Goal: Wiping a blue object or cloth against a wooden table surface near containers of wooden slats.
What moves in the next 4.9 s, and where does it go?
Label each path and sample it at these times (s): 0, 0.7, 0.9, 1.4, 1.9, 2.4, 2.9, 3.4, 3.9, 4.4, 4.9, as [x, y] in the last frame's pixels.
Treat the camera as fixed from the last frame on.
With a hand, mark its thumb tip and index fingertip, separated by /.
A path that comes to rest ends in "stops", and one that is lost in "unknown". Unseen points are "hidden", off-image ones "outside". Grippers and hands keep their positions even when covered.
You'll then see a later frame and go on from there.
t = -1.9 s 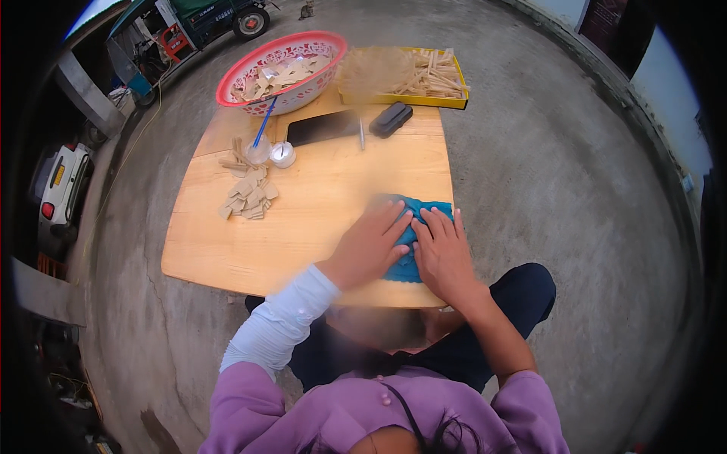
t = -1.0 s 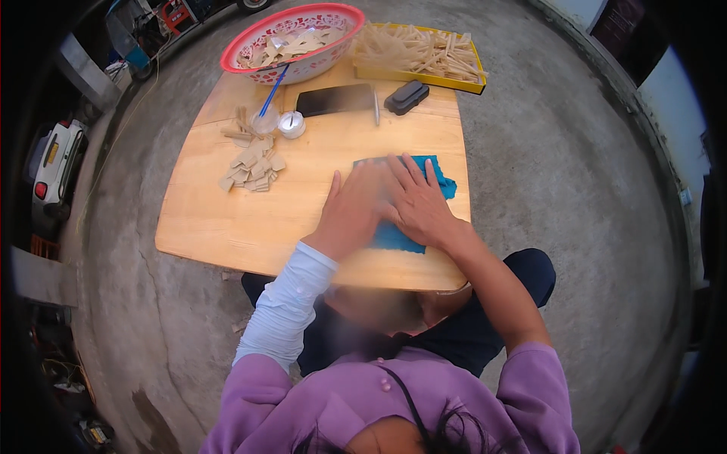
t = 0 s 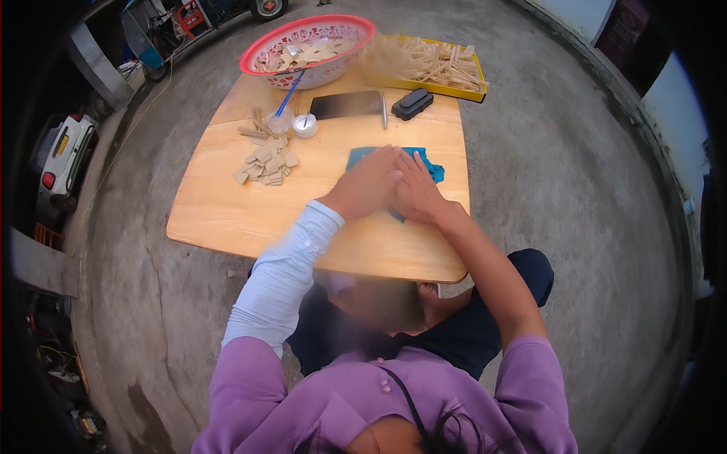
teal blue cloth: [393, 180] [402, 250] [405, 243] [421, 156] [417, 251] [372, 205] [388, 258] [427, 188] [424, 140] [426, 211] [432, 202]
left hand: [395, 184]/[399, 161] [404, 284]/[400, 234] [409, 272]/[405, 216] [438, 163]/[425, 131] [423, 286]/[416, 232] [375, 218]/[367, 176] [395, 297]/[382, 244] [435, 208]/[430, 164] [437, 152]/[431, 124] [431, 243]/[432, 194] [435, 226]/[439, 179]
right hand: [378, 190]/[375, 160] [401, 274]/[393, 241] [403, 260]/[397, 225] [430, 163]/[423, 140] [419, 267]/[414, 235] [373, 215]/[365, 183] [387, 286]/[382, 246] [433, 195]/[431, 168] [437, 143]/[430, 124] [428, 229]/[433, 200] [436, 217]/[437, 186]

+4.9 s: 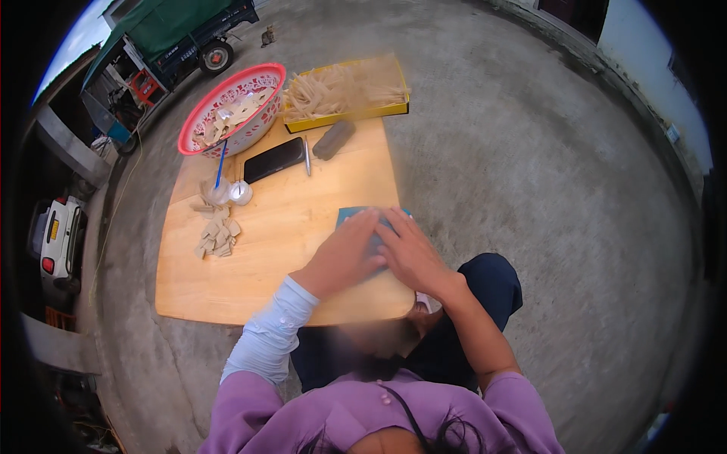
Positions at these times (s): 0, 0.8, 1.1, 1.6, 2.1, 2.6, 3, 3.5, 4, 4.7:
teal blue cloth: [374, 237] [375, 247] [375, 286] [373, 191] [364, 287] [362, 238] [361, 238] [364, 264] [364, 207] [346, 245]
left hand: [382, 261]/[375, 211] [378, 274]/[372, 229] [374, 315]/[368, 268] [371, 198]/[366, 167] [356, 309]/[357, 269] [359, 250]/[356, 213] [357, 254]/[351, 219] [361, 286]/[357, 244] [365, 221]/[353, 190] [344, 262]/[336, 227]
right hand: [383, 250]/[375, 219] [385, 262]/[378, 236] [384, 303]/[375, 273] [376, 198]/[372, 173] [366, 311]/[362, 280] [367, 247]/[359, 223] [369, 251]/[358, 226] [378, 284]/[363, 250] [375, 220]/[361, 194] [358, 254]/[343, 229]

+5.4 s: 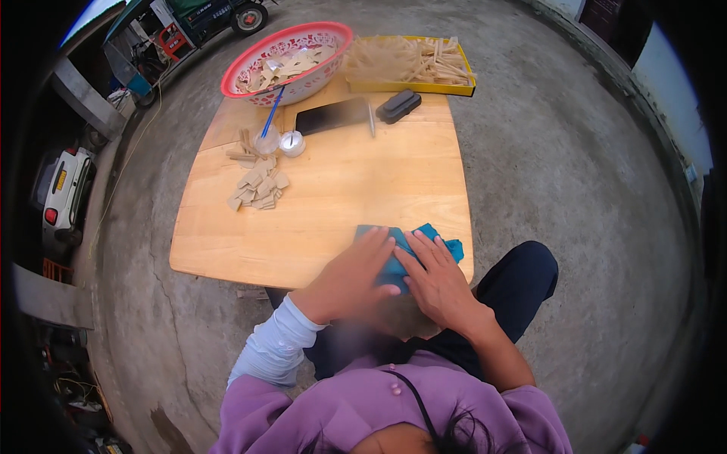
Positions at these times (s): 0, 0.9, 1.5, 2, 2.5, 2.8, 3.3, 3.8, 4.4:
teal blue cloth: [402, 258] [400, 227] [380, 205] [401, 240] [397, 196] [405, 253] [425, 144] [421, 238] [423, 162]
left hand: [386, 276]/[390, 242] [400, 228]/[404, 192] [376, 217]/[373, 183] [402, 249]/[399, 220] [397, 209]/[390, 177] [397, 276]/[400, 234] [423, 149]/[418, 130] [411, 254]/[416, 216] [421, 171]/[415, 145]
right hand: [410, 277]/[400, 248] [407, 230]/[394, 202] [389, 213]/[377, 186] [423, 253]/[407, 224] [408, 204]/[401, 177] [419, 274]/[412, 242] [431, 144]/[420, 126] [432, 253]/[426, 223] [434, 163]/[424, 142]

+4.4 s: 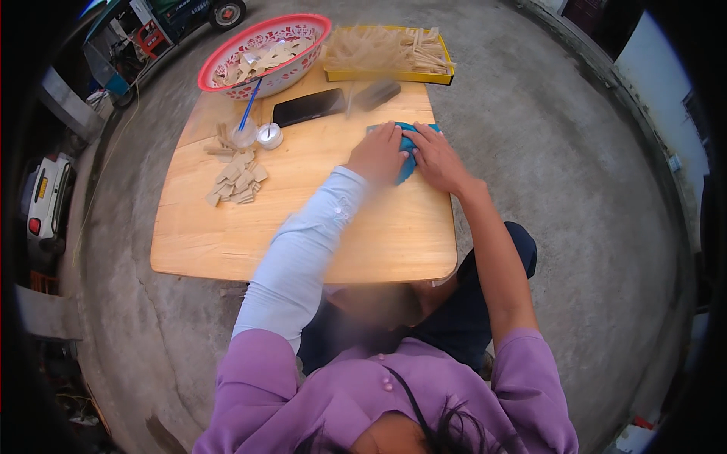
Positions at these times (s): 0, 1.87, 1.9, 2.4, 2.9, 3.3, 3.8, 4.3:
teal blue cloth: [404, 150] [369, 248] [367, 237] [352, 177] [370, 238] [381, 160] [385, 228] [384, 165]
left hand: [403, 159]/[397, 133] [365, 261]/[360, 220] [366, 249]/[361, 209] [348, 183]/[344, 153] [364, 254]/[363, 216] [387, 165]/[380, 146] [375, 247]/[370, 200] [394, 157]/[393, 132]
right hand: [416, 151]/[406, 130] [383, 257]/[369, 225] [383, 246]/[369, 215] [362, 179]/[355, 159] [393, 248]/[373, 222] [390, 170]/[382, 142] [399, 235]/[404, 198] [398, 153]/[396, 130]

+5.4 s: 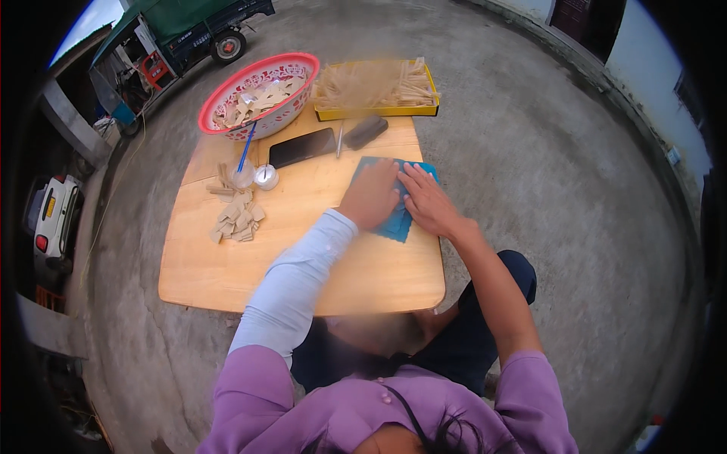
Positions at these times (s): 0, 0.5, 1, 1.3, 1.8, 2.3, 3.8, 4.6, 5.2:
teal blue cloth: [392, 196] [398, 214] [381, 245] [339, 213] [330, 281] [380, 212] [392, 210] [343, 214] [318, 288]
left hand: [395, 197]/[398, 169] [406, 215]/[405, 185] [382, 258]/[380, 219] [336, 213]/[330, 185] [337, 299]/[322, 262] [393, 218]/[384, 184] [402, 214]/[397, 183] [345, 218]/[347, 190] [320, 305]/[308, 271]
right hand: [407, 197]/[401, 172] [416, 219]/[412, 195] [393, 256]/[387, 226] [339, 217]/[329, 193] [339, 309]/[332, 272] [400, 215]/[391, 194] [414, 216]/[408, 191] [352, 217]/[343, 191] [332, 311]/[323, 286]

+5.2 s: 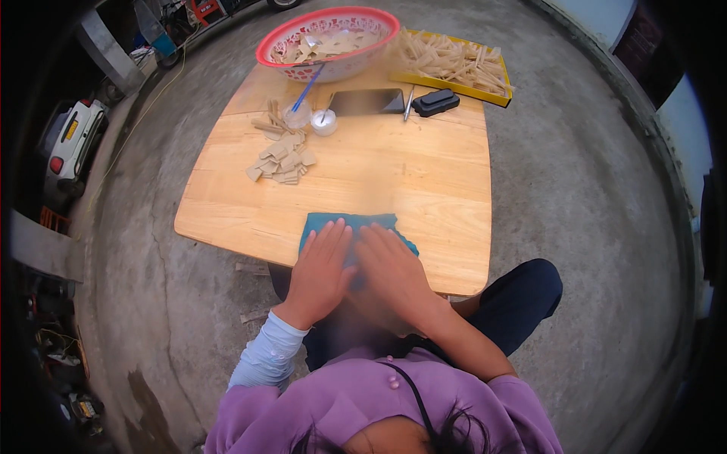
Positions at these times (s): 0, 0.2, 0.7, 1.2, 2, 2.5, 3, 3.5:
teal blue cloth: [356, 249] [379, 246] [441, 175] [450, 169] [390, 180] [367, 244] [431, 229] [430, 179]
left hand: [353, 266]/[348, 228] [378, 269]/[378, 228] [455, 183]/[456, 150] [469, 176]/[465, 147] [393, 186]/[391, 151] [373, 265]/[360, 222] [443, 252]/[446, 202] [429, 183]/[426, 149]
right hand: [363, 276]/[362, 247] [383, 283]/[391, 249] [467, 182]/[463, 163] [479, 176]/[475, 156] [397, 187]/[392, 157] [371, 281]/[373, 233] [454, 242]/[452, 216] [487, 201]/[480, 172]

